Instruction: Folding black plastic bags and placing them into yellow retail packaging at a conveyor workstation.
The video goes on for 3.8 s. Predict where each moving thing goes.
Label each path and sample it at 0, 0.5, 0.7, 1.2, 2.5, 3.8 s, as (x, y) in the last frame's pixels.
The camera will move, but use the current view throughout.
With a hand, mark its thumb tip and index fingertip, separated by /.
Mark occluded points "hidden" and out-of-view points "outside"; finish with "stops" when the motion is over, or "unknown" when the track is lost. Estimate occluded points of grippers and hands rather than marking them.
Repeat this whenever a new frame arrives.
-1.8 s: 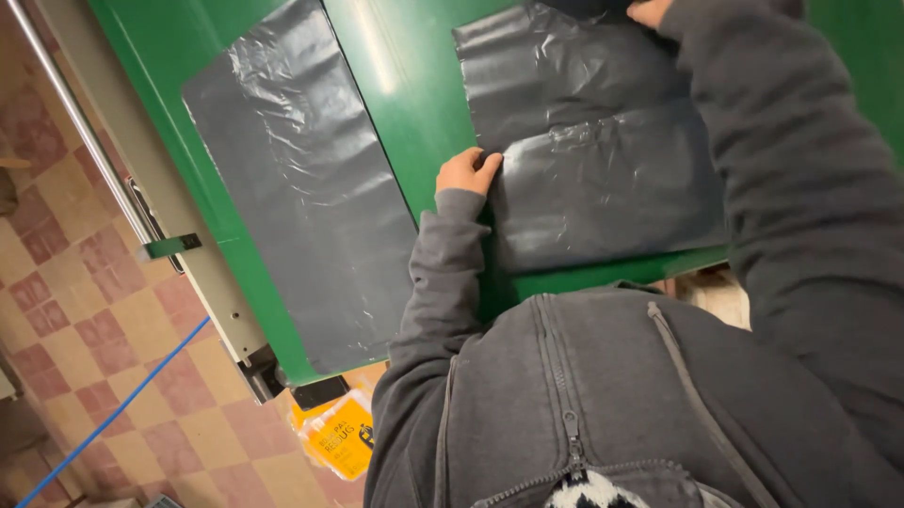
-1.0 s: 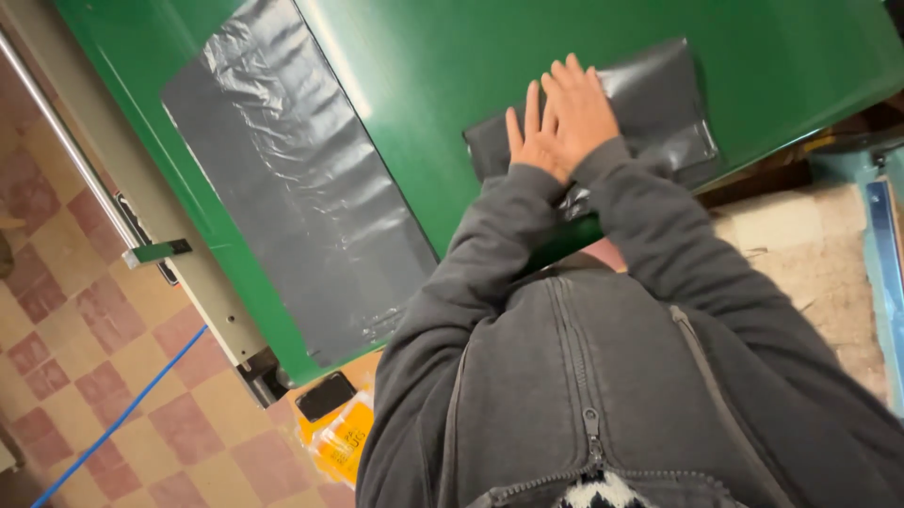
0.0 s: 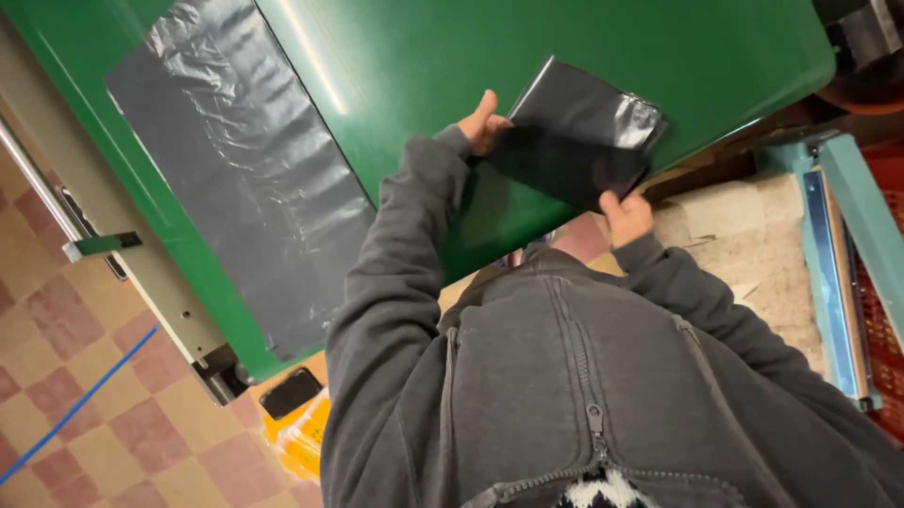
black plastic bag stack: (579, 134) (597, 105) stops
black plastic bag stack: (243, 169) (243, 169) (243, 169) (335, 206) (366, 137) (348, 175)
left hand: (505, 102)/(524, 140) (521, 113)/(497, 110) (443, 254)/(398, 222) (354, 307)/(322, 292) (236, 190)/(238, 191) (285, 278)/(257, 258)
right hand: (597, 199)/(590, 190) (618, 167)/(638, 172) (482, 261)/(467, 226) (368, 296)/(352, 242) (317, 34)/(332, 11) (314, 283)/(270, 235)

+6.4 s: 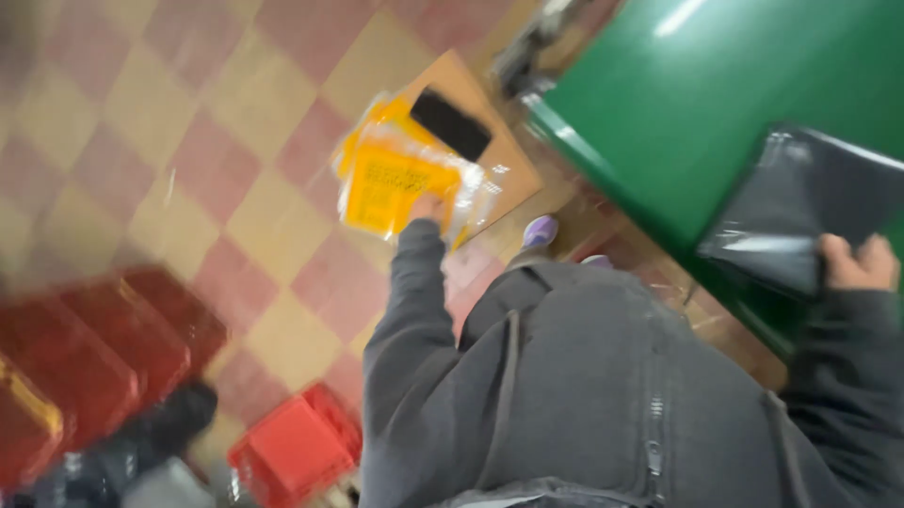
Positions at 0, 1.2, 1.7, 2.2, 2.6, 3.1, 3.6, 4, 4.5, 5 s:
black plastic bag stack: outside outside outside outside outside outside outside outside (894, 380) (842, 421)
black plastic bag stack: (802, 209) (786, 275) (752, 257) (737, 254) (719, 291) hidden hidden hidden hidden hidden
yellow printed packaging sleeve: (403, 190) outside outside (866, 134) (782, 196) (760, 169) (743, 147) (779, 167) stops
yellow printed packaging sleeve: hidden (404, 188) (404, 188) (404, 188) (404, 188) (404, 188) (414, 191) (541, 151) outside outside
left hand: (445, 197)/(442, 197) (836, 205)/(843, 181) (816, 201)/(829, 178) (703, 193)/(692, 193) (665, 257)/(659, 257) (501, 194)/(495, 200) (461, 200)/(454, 202) (569, 165)/(568, 165) outside outside
right hand: (831, 243)/(852, 267) (810, 302)/(816, 285) (814, 247)/(821, 238) (831, 240)/(820, 244) (778, 312)/(776, 316) unknown

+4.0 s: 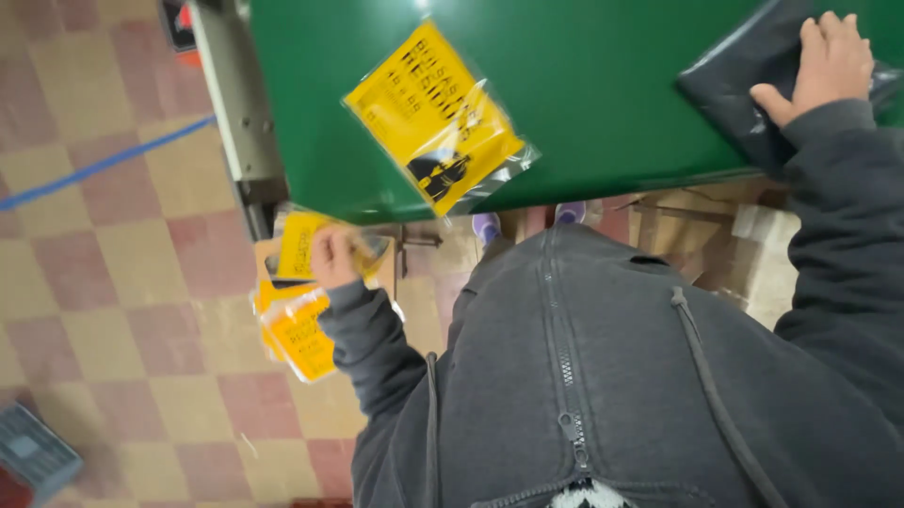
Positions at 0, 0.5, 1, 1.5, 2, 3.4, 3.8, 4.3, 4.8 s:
black plastic bag stack: (774, 82) (742, 101) (725, 177) (641, 168) (630, 154) hidden hidden hidden hidden
yellow printed packaging sleeve: (322, 247) outside outside (664, 0) outside (430, 1) (403, 89) (401, 97) (408, 89)
left hand: (347, 235)/(348, 235) (663, 72)/(661, 66) (674, 72)/(670, 62) (694, 76)/(695, 57) (601, 89)/(582, 85) (364, 70)/(379, 85) (397, 138)/(379, 122) (466, 118)/(409, 81) (480, 119)/(417, 68)
right hand: (767, 92)/(812, 42) (786, 118)/(853, 99) (800, 189)/(799, 164) (690, 166)/(692, 134) (708, 91)/(710, 86) outside (512, 118)/(518, 118) (511, 131)/(515, 131) (508, 135)/(514, 132)

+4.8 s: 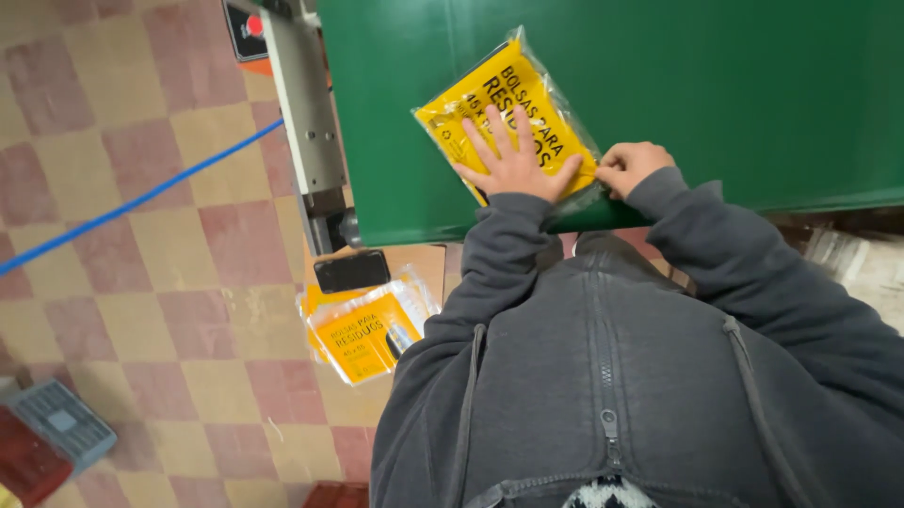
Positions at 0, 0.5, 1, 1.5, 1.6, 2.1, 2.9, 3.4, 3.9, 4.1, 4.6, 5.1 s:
yellow printed packaging sleeve: hidden hidden (901, 411) (843, 354) (855, 342) (857, 324) (845, 315) (872, 307) (885, 308) outside outside outside
yellow printed packaging sleeve: (508, 127) (790, 243) outside (823, 389) (831, 394) (857, 414) (867, 417) (869, 409) (885, 414) outside outside outside
left hand: (577, 156)/(517, 105) (815, 267)/(881, 194) outside outside outside outside outside outside outside outside outside outside
right hand: (599, 169)/(604, 166) (858, 308)/(876, 294) outside (873, 405)/(876, 408) (872, 419)/(880, 424) (886, 460)/(900, 471) (898, 458)/outside (900, 452)/outside outside outside outside outside

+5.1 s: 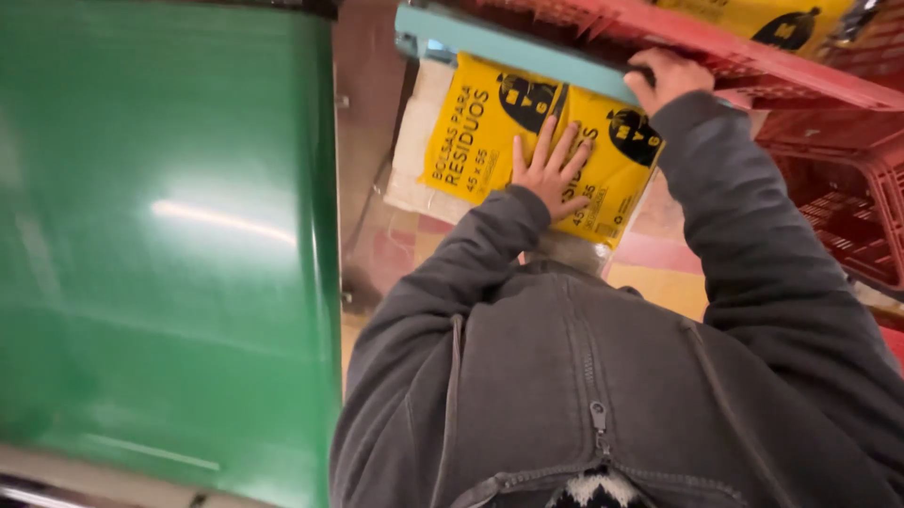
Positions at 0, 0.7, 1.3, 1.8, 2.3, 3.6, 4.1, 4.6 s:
yellow printed packaging sleeve: (487, 130) (487, 130) (487, 130) (487, 130) (487, 130) (520, 176) (689, 160) hidden
yellow printed packaging sleeve: (607, 167) (607, 167) (607, 167) (607, 167) (607, 167) (533, 172) (703, 169) hidden
teal heat sealer: (558, 65) (607, 92) (628, 93) (624, 89) (626, 97) (505, 151) stops
left hand: (590, 199)/(590, 137) (546, 120)/(501, 100) (547, 140)/(481, 121) (642, 156)/(586, 111) (626, 199)/(579, 151) (505, 183)/(487, 160) (536, 228)/(500, 184) (335, 303)/(316, 289)
right hand: (627, 72)/(636, 56) (642, 82)/(640, 71) (658, 76)/(665, 69) (656, 73)/(664, 61) (644, 81)/(651, 72) (557, 182)/(582, 146) (733, 138)/(756, 77) outside

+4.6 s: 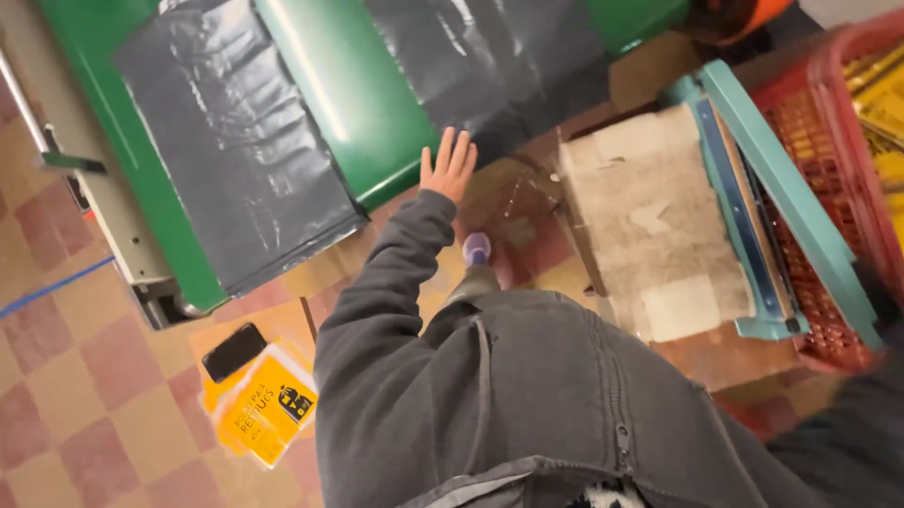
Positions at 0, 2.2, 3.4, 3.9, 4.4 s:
black plastic bag stack: (487, 63) outside outside (481, 4) (519, 19)
left hand: (464, 163)/(472, 138) (389, 30)/(394, 54) (451, 104)/(422, 47) (467, 105)/(465, 98) (468, 20)/(456, 21)
right hand: (876, 137)/(852, 137) outside (453, 63)/(443, 1) (481, 97)/(465, 55) (554, 45)/(558, 54)

